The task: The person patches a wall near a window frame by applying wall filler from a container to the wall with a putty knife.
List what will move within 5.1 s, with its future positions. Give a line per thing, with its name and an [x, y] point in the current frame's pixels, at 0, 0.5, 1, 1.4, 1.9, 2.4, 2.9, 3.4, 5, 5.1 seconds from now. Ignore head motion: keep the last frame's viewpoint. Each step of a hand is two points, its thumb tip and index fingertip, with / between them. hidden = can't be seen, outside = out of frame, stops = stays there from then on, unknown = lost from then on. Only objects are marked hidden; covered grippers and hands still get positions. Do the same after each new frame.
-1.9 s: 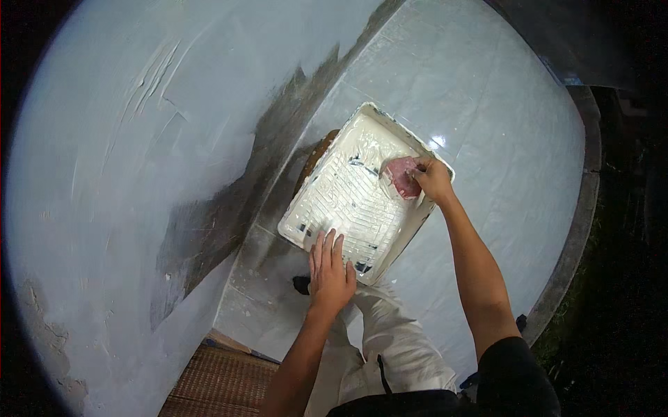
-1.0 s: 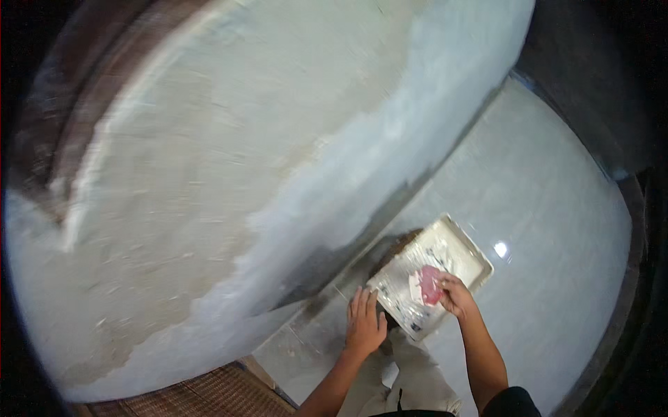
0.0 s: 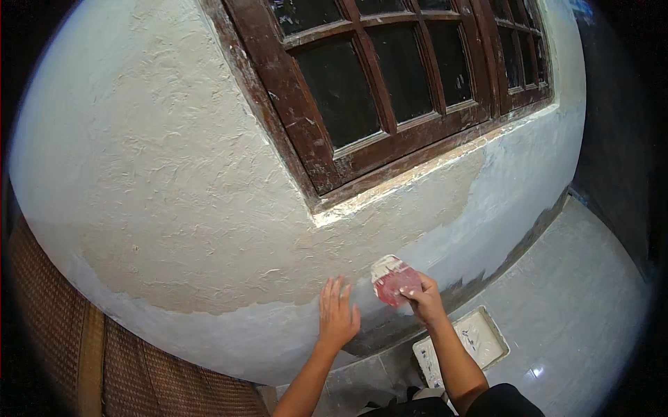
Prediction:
pink plastic putty knife: [395, 280] [403, 251] [416, 219] [409, 214] [411, 225] [431, 193] [424, 184] [427, 178] [423, 189] [428, 187]
left hand: [353, 307]/[347, 284] [351, 291]/[348, 266] [372, 272]/[372, 245] [364, 272]/[364, 244] [373, 272]/[373, 244] stops
right hand: [403, 291]/[398, 277] [404, 262]/[414, 268] [413, 243]/[417, 244] [400, 238]/[404, 239] [401, 250]/[402, 248] [444, 193]/[441, 179] [435, 181]/[430, 162] [435, 176]/[433, 153] [439, 186]/[441, 169] [441, 184]/[443, 168]

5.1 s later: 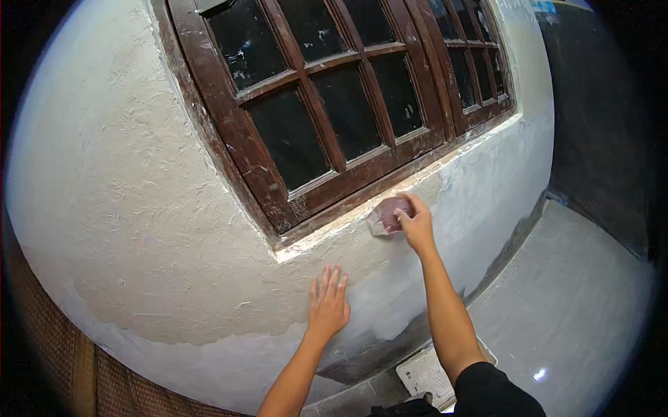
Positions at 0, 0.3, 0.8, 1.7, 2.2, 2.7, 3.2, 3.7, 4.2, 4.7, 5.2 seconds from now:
pink plastic putty knife: [389, 215] [379, 220] [383, 218] [397, 214] [426, 240] [448, 229] [439, 221] [439, 229] [447, 295] [465, 349] [473, 371]
left hand: [345, 302]/[345, 276] [345, 302]/[346, 276] [344, 303]/[344, 276] [350, 306]/[351, 280] [361, 310]/[362, 285] [365, 310]/[369, 284] [368, 315]/[372, 291] [375, 313]/[380, 291] [386, 335]/[392, 313] [396, 367]/[403, 347] [406, 387]/[411, 368]
right hand: [402, 211]/[404, 195] [391, 215]/[390, 197] [389, 216]/[388, 198] [405, 211]/[409, 197] [432, 248]/[439, 248] [448, 239]/[450, 239] [436, 236]/[435, 236] [435, 246]/[434, 243] [448, 303]/[449, 300] [469, 351]/[475, 349] [480, 371]/[481, 369]

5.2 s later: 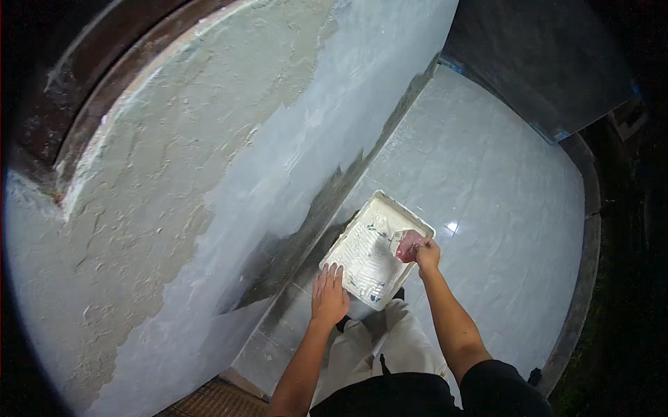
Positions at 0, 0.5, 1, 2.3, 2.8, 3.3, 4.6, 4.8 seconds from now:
pink plastic putty knife: [407, 246] [387, 229] [387, 219] [393, 228] [394, 231] [384, 235] [374, 127] [380, 113]
left hand: [343, 292]/[338, 267] [361, 271]/[354, 251] [362, 267]/[353, 247] [369, 272]/[360, 254] [370, 277]/[359, 259] [369, 278]/[358, 261] [341, 193]/[331, 159] [339, 187]/[328, 150]
right hand: [415, 245]/[415, 242] [393, 227]/[395, 223] [393, 216]/[393, 211] [394, 224]/[398, 222] [398, 225]/[398, 221] [389, 229]/[389, 226] [384, 135]/[391, 136] [389, 128]/[398, 130]

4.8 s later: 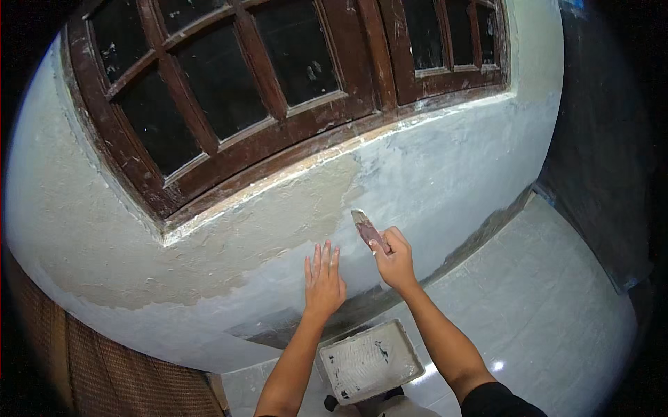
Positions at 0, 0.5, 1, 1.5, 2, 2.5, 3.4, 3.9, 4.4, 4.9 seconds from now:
pink plastic putty knife: [368, 232] [377, 231] [383, 193] [375, 185] [368, 186] [383, 197] [356, 167] [360, 148] [363, 155] [360, 161]
left hand: [337, 281]/[333, 251] [339, 279]/[336, 248] [352, 258]/[346, 226] [355, 239]/[343, 212] [348, 234]/[336, 209] [349, 237]/[338, 211] [351, 236]/[340, 207] stops
right hand: [373, 245]/[380, 248] [382, 252]/[382, 248] [384, 218]/[389, 220] [371, 217]/[374, 215] [361, 212]/[364, 212] [400, 212]/[400, 209] [364, 154]/[351, 144] [369, 144]/[358, 132] [372, 147]/[363, 135] [367, 152]/[360, 139]

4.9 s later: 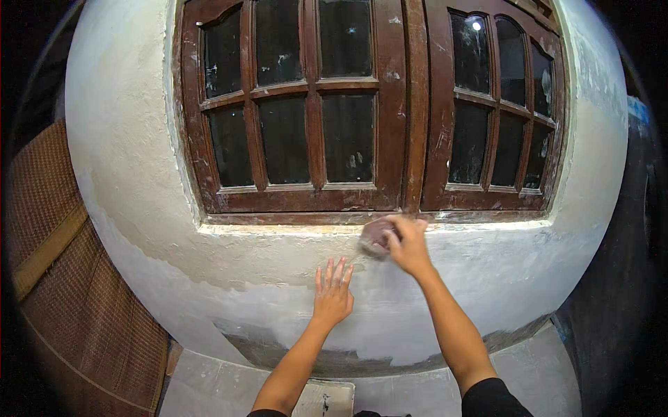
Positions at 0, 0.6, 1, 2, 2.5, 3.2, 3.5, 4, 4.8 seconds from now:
pink plastic putty knife: [377, 238] [385, 233] [378, 240] [366, 240] [387, 234] [389, 241] [391, 239] [377, 242] [405, 249]
left hand: [347, 292]/[350, 264] [340, 292]/[343, 266] [340, 290]/[343, 263] [339, 288]/[341, 261] [336, 287]/[340, 260] [339, 289]/[341, 261] [337, 290]/[338, 263] [339, 290]/[342, 261] [341, 304]/[343, 276]
right hand: [386, 233]/[386, 219] [394, 232]/[396, 220] [388, 236]/[389, 225] [378, 239]/[380, 227] [390, 238]/[395, 228] [391, 242]/[398, 230] [393, 240]/[399, 229] [386, 244]/[393, 232] [409, 248]/[416, 240]

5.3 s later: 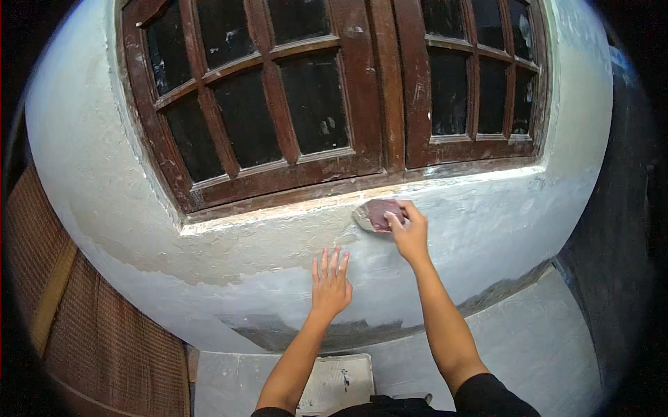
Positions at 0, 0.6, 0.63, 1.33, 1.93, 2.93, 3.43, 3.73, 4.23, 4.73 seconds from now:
pink plastic putty knife: [377, 216] [372, 220] [372, 218] [379, 214] [397, 328] [366, 374] [364, 375] [363, 377] [358, 380] [350, 375]
left hand: [344, 281]/[345, 253] [341, 270]/[339, 242] [339, 266]/[335, 239] [310, 240]/[299, 208] [322, 289]/[316, 262] [331, 412]/[334, 399] [332, 410]/[334, 398] [329, 411]/[331, 399] [327, 410]/[328, 398] [316, 396]/[315, 382]
right hand: [394, 211]/[399, 202] [393, 216]/[399, 208] [393, 214]/[399, 207] [393, 214]/[399, 205] [403, 327]/[405, 322] [370, 375]/[373, 372] [368, 374]/[371, 373] [370, 375]/[372, 372] [364, 379]/[365, 378] [358, 374]/[356, 365]

